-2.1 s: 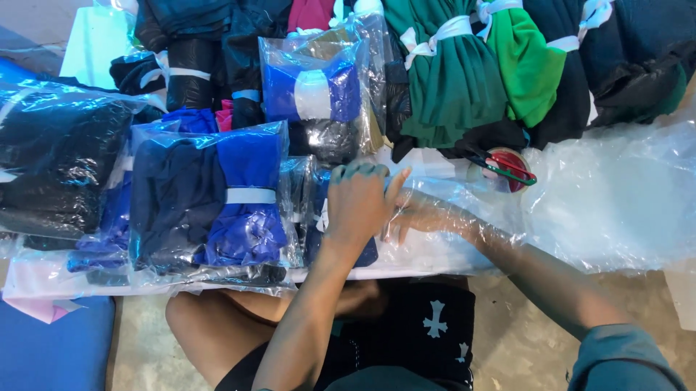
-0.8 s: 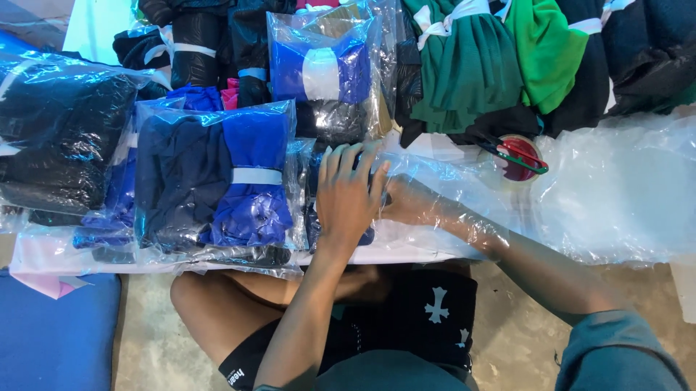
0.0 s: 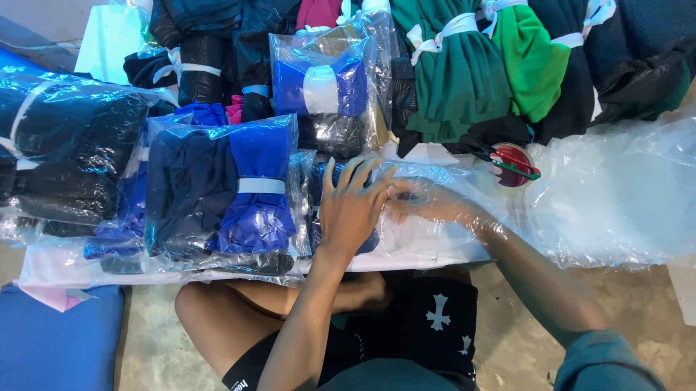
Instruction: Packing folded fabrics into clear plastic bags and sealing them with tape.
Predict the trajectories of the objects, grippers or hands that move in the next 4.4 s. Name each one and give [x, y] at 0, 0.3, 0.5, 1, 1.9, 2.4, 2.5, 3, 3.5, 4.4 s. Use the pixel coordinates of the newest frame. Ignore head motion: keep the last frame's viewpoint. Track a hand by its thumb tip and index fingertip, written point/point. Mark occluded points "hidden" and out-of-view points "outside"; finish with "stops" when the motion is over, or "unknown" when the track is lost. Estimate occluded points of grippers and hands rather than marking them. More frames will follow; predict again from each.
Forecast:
black fabric bundle with blue tie: [254, 80] [254, 80] [254, 80] [254, 80] [254, 80] [254, 80] [254, 80] [254, 80] [259, 56] [397, 89]
left hand: [389, 189]/[396, 171] [381, 187]/[392, 180] [381, 190]/[387, 192] [367, 168]/[346, 129] [387, 164]/[375, 127] [374, 172]/[369, 154] [369, 170]/[366, 151] [259, 95]/[250, 88] [263, 90]/[256, 98] [399, 136]/[376, 90]
right hand: [383, 205]/[380, 204] [470, 178]/[452, 174] [502, 171]/[490, 177] [397, 201]/[386, 183] [393, 201]/[393, 188] [384, 200]/[374, 167] [376, 193]/[368, 167] [253, 80]/[256, 66] [240, 87]/[228, 77] [419, 130]/[428, 124]

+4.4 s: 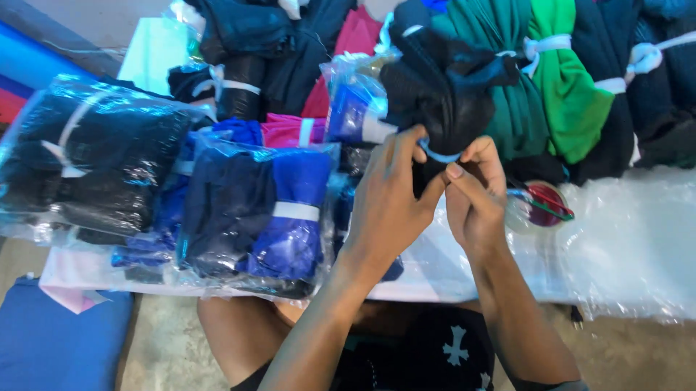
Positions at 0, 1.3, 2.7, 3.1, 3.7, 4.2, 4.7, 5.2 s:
black fabric bundle with blue tie: [438, 125] [483, 214] [455, 208] [470, 200] [456, 198] [457, 205] [516, 177] [489, 180]
left hand: [442, 175]/[425, 130] [462, 217]/[491, 161] [461, 181]/[466, 150] [457, 193]/[443, 160] [494, 193]/[449, 150] [476, 179]/[444, 152] [460, 204]/[464, 225] [495, 202]/[455, 187]
right hand: [458, 167]/[467, 161] [481, 225]/[486, 179] [455, 236]/[464, 178] [458, 215]/[474, 173] [439, 222]/[457, 170] [460, 221]/[459, 176] [532, 171]/[536, 149] [494, 179]/[494, 166]

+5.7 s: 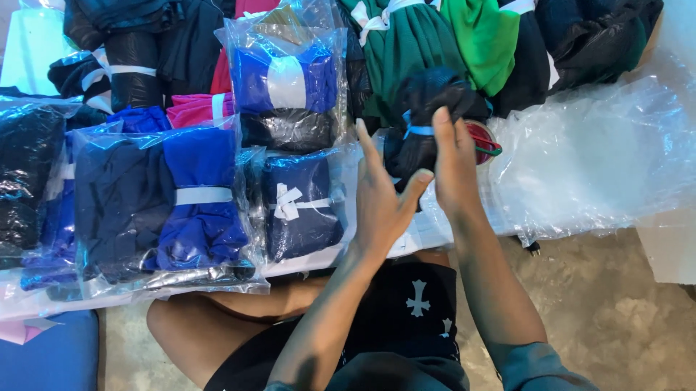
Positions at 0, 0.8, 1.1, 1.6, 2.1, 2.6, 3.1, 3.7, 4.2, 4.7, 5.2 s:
black fabric bundle with blue tie: [426, 125] [470, 120] [479, 120] [456, 144] [450, 147] [433, 159] [426, 164] [427, 163] [419, 175] [408, 175] [395, 180]
clear plastic bag: [353, 204] [360, 196] [364, 192] [360, 194] [362, 196] [367, 197] [368, 197] [368, 196] [370, 198] [368, 197] [362, 197]
left hand: [427, 166]/[355, 119] [417, 180]/[414, 182] [413, 171]/[416, 173] [415, 158]/[413, 165] [413, 148]/[413, 149] [398, 133]/[400, 147] [388, 125]/[390, 148] [402, 125]/[390, 152] [427, 127]/[407, 153] [380, 154]/[372, 136] [382, 164]/[366, 143]
right hand: [432, 107]/[434, 97] [486, 106]/[488, 87] [477, 123]/[504, 91] [446, 126]/[481, 115] [435, 115]/[464, 112] [428, 148]/[430, 126] [434, 168]/[426, 133] [435, 167]/[424, 146] [392, 172]/[414, 173] [380, 171]/[386, 166] [436, 197]/[418, 182]

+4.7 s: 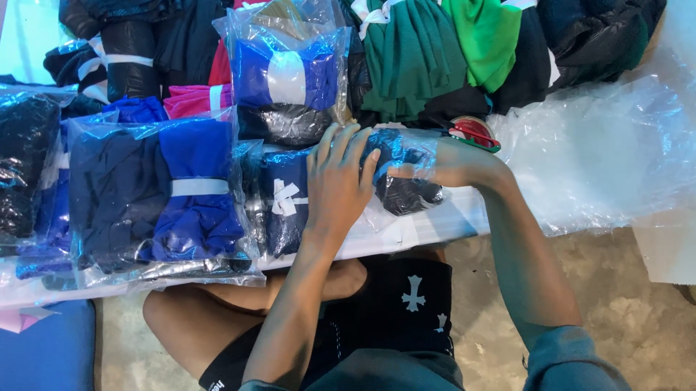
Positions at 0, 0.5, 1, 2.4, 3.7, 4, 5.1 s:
black fabric bundle with blue tie: [405, 172] [392, 177] [391, 182] [361, 194] [362, 194] [363, 195] [355, 197]
left hand: [376, 151]/[369, 132] [379, 161]/[363, 140] [402, 158]/[384, 141] [355, 161]/[347, 141] [376, 170]/[358, 149] [375, 169]/[357, 149] [365, 166]/[356, 150]
right hand: [376, 168]/[382, 163] [433, 194]/[415, 179] [405, 202]/[399, 197] [414, 165]/[382, 173] [393, 194]/[372, 191] [396, 193]/[372, 191] [414, 163]/[398, 143]

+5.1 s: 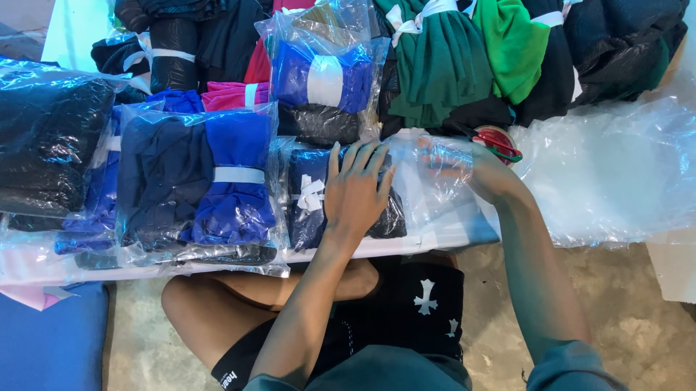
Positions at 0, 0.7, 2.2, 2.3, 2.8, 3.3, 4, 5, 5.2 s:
black fabric bundle with blue tie: [384, 195] [384, 195] [401, 158] [403, 158] [410, 160] [407, 160] [403, 160] [399, 165] [398, 165]
navy fabric bundle with white bow: [321, 200] [321, 200] [384, 210] [384, 210] [386, 210] [385, 210] [384, 212] [380, 221] [379, 221]
clear plastic bag: [386, 192] [388, 185] [403, 146] [404, 146] [410, 149] [407, 146] [405, 146] stops
bagged blue and black fabrics with wide white band: [325, 87] [325, 87] [324, 90] [324, 90] [290, 70] [266, 78] stops
left hand: [395, 165]/[386, 149] [372, 158]/[376, 145] [360, 135]/[334, 134] [369, 133]/[353, 141] [346, 123]/[323, 106] [339, 135]/[321, 119] [370, 113]/[370, 126] [389, 144]/[356, 121] [393, 141]/[359, 120]
right hand: [441, 166]/[425, 146] [498, 132]/[486, 131] [445, 125]/[448, 119] [445, 119]/[444, 116] [465, 130]/[444, 126] [457, 120]/[438, 121] [448, 122]/[431, 125] [479, 101]/[472, 108] [483, 91]/[471, 102]

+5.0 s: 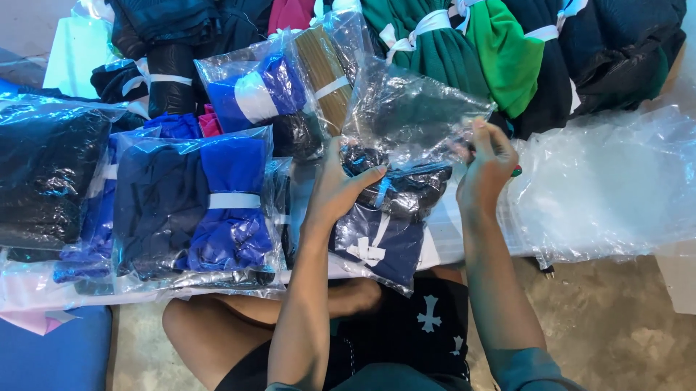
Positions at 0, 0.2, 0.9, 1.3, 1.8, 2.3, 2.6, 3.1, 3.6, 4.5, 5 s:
black fabric bundle with blue tie: [396, 185] [395, 185] [392, 179] [389, 177] [391, 171] [398, 169] [397, 171] [397, 174] [395, 172] [392, 185] [394, 182]
navy fabric bundle with white bow: [378, 241] [378, 242] [382, 232] [383, 231] [388, 226] [394, 223] stops
clear plastic bag: [398, 171] [397, 171] [393, 160] [392, 160] [394, 158] [401, 156] [400, 157] [399, 157] [397, 155] [394, 190] [392, 187]
left hand: [385, 167]/[352, 143] [389, 164]/[354, 142] [363, 146]/[353, 150] [361, 141]/[362, 128] [345, 144]/[353, 121] [352, 145]/[351, 130] [338, 145]/[345, 136] [338, 137]/[337, 140] [369, 136]/[366, 124] [325, 155]/[331, 170] [330, 161]/[329, 149]
right hand: [475, 120]/[467, 127] [478, 110]/[466, 121] [441, 129]/[432, 127] [433, 140]/[423, 134] [445, 142]/[433, 129] [453, 131]/[437, 125] [451, 131]/[433, 127] [452, 133]/[433, 127] [450, 127]/[430, 125] [433, 146]/[431, 161] [436, 140]/[448, 158]

